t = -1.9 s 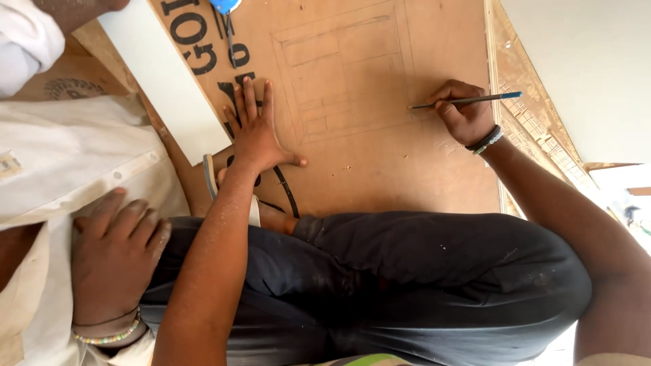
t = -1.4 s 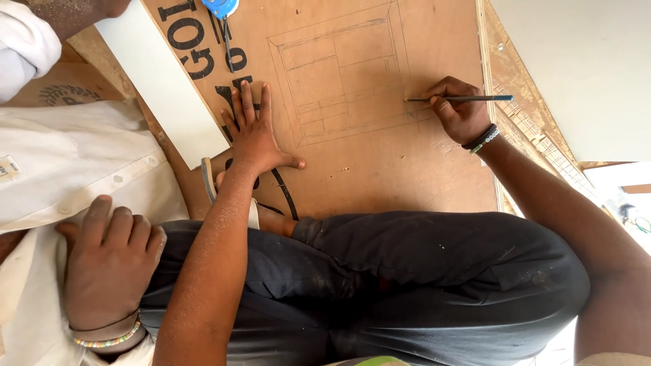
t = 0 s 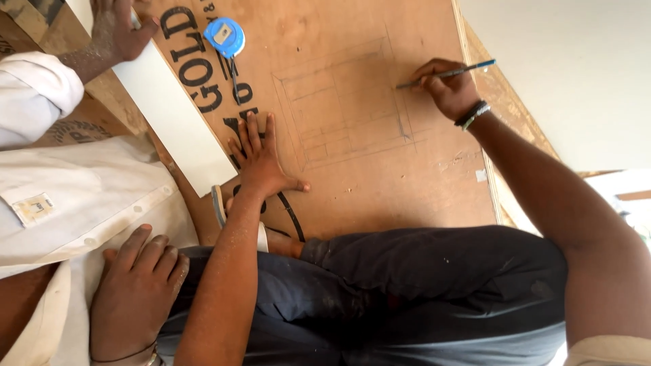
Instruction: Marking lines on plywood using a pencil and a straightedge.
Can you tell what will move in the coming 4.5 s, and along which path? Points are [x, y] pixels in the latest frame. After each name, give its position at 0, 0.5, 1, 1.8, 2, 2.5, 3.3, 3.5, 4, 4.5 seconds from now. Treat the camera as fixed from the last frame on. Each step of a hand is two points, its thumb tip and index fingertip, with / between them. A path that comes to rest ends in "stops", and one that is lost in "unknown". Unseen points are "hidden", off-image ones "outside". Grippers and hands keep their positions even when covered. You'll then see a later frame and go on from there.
dark pencil with blue end: [447, 74] [446, 75] [444, 70] [438, 69] [462, 53] [420, 70] [350, 110] [355, 108] [365, 106] [378, 102]
right hand: [426, 78]/[416, 82] [426, 79]/[417, 82] [423, 71]/[414, 72] [421, 66]/[415, 65] [443, 61]/[433, 70] [413, 56]/[403, 49] [346, 108]/[345, 90] [352, 107]/[351, 90] [367, 104]/[366, 86] [371, 102]/[368, 82]

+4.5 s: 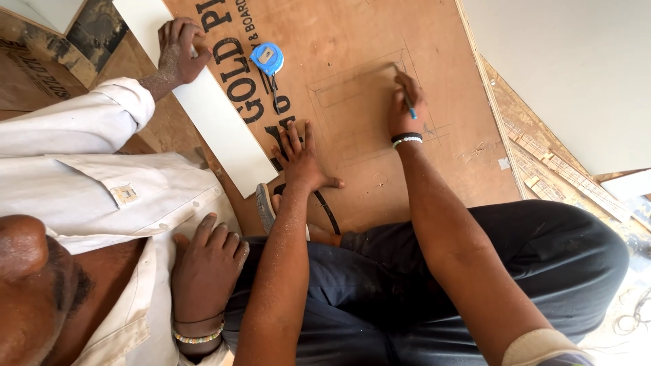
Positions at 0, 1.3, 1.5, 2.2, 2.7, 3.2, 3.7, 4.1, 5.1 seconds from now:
dark pencil with blue end: [405, 91] [371, 106] [349, 113] [332, 117] [368, 111] [358, 98] [348, 98] [353, 98] [357, 103]
right hand: [399, 91]/[395, 75] [363, 106]/[362, 90] [349, 111]/[346, 95] [327, 118]/[323, 102] [356, 103]/[346, 101] [339, 96]/[335, 94] [329, 97]/[327, 93] [334, 100]/[331, 99] [342, 111]/[338, 113]

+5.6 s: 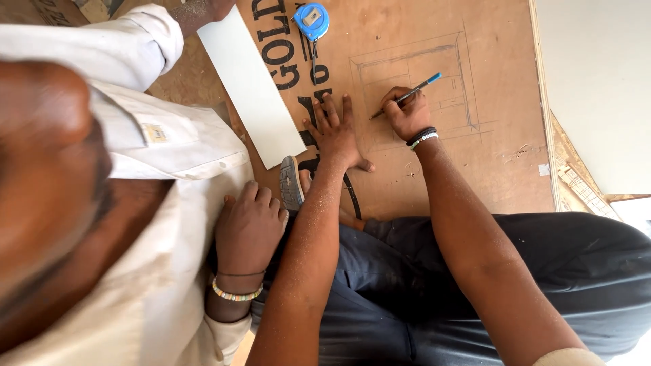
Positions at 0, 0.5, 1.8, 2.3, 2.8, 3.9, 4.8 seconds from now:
dark pencil with blue end: [407, 96] [411, 105] [417, 122] [417, 132] [417, 132] [383, 129] [421, 87]
left hand: [369, 175]/[345, 95] [372, 175]/[349, 94] [374, 171]/[348, 94] [376, 162]/[354, 93] [377, 159]/[356, 90] [344, 152]/[323, 88] [331, 107]/[303, 37]
right hand: [390, 102]/[385, 106] [395, 112]/[390, 116] [398, 127]/[393, 130] [399, 133]/[395, 134] [400, 132]/[396, 133] [384, 120]/[381, 105] [413, 74]/[409, 69]

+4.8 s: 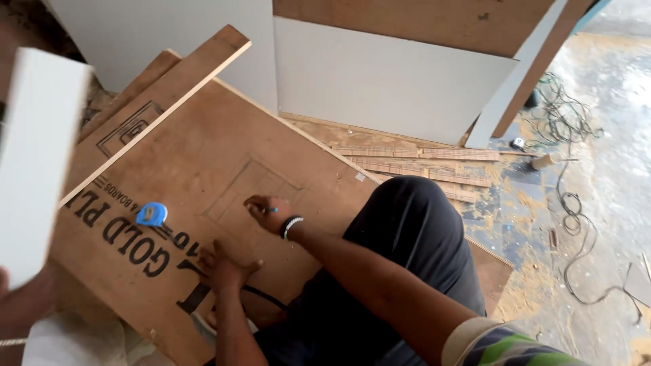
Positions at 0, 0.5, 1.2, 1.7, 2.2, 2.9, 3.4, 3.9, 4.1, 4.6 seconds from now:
dark pencil with blue end: [262, 208] [266, 213] [285, 173] [287, 153] [286, 149] [285, 149] [290, 149] [335, 148] [347, 144] [293, 307]
left hand: [224, 263]/[170, 237] [260, 268]/[209, 246] [270, 265]/[214, 247] [275, 262]/[214, 245] [275, 261]/[214, 244] [275, 261]/[214, 243] [277, 261]/[216, 243] [276, 265]/[217, 247] [273, 266]/[225, 253] [231, 264]/[204, 270]
right hand: [249, 207]/[247, 204] [252, 207]/[251, 205] [274, 171]/[269, 168] [276, 152]/[272, 153] [275, 151]/[271, 152] [276, 149]/[271, 151] [280, 150]/[275, 153] [329, 137]/[320, 143] [339, 138]/[328, 141] [293, 308]/[281, 304]

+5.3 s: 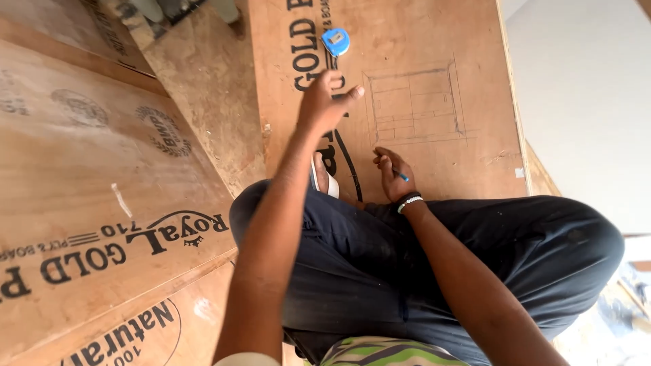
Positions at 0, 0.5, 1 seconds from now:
dark pencil with blue end: [392, 167] [430, 150] [420, 138]
left hand: [360, 87]/[334, 72] [372, 115]/[350, 81] [363, 147]/[351, 86]
right hand: [381, 157]/[379, 149] [428, 136]/[423, 136] [403, 136]/[400, 136]

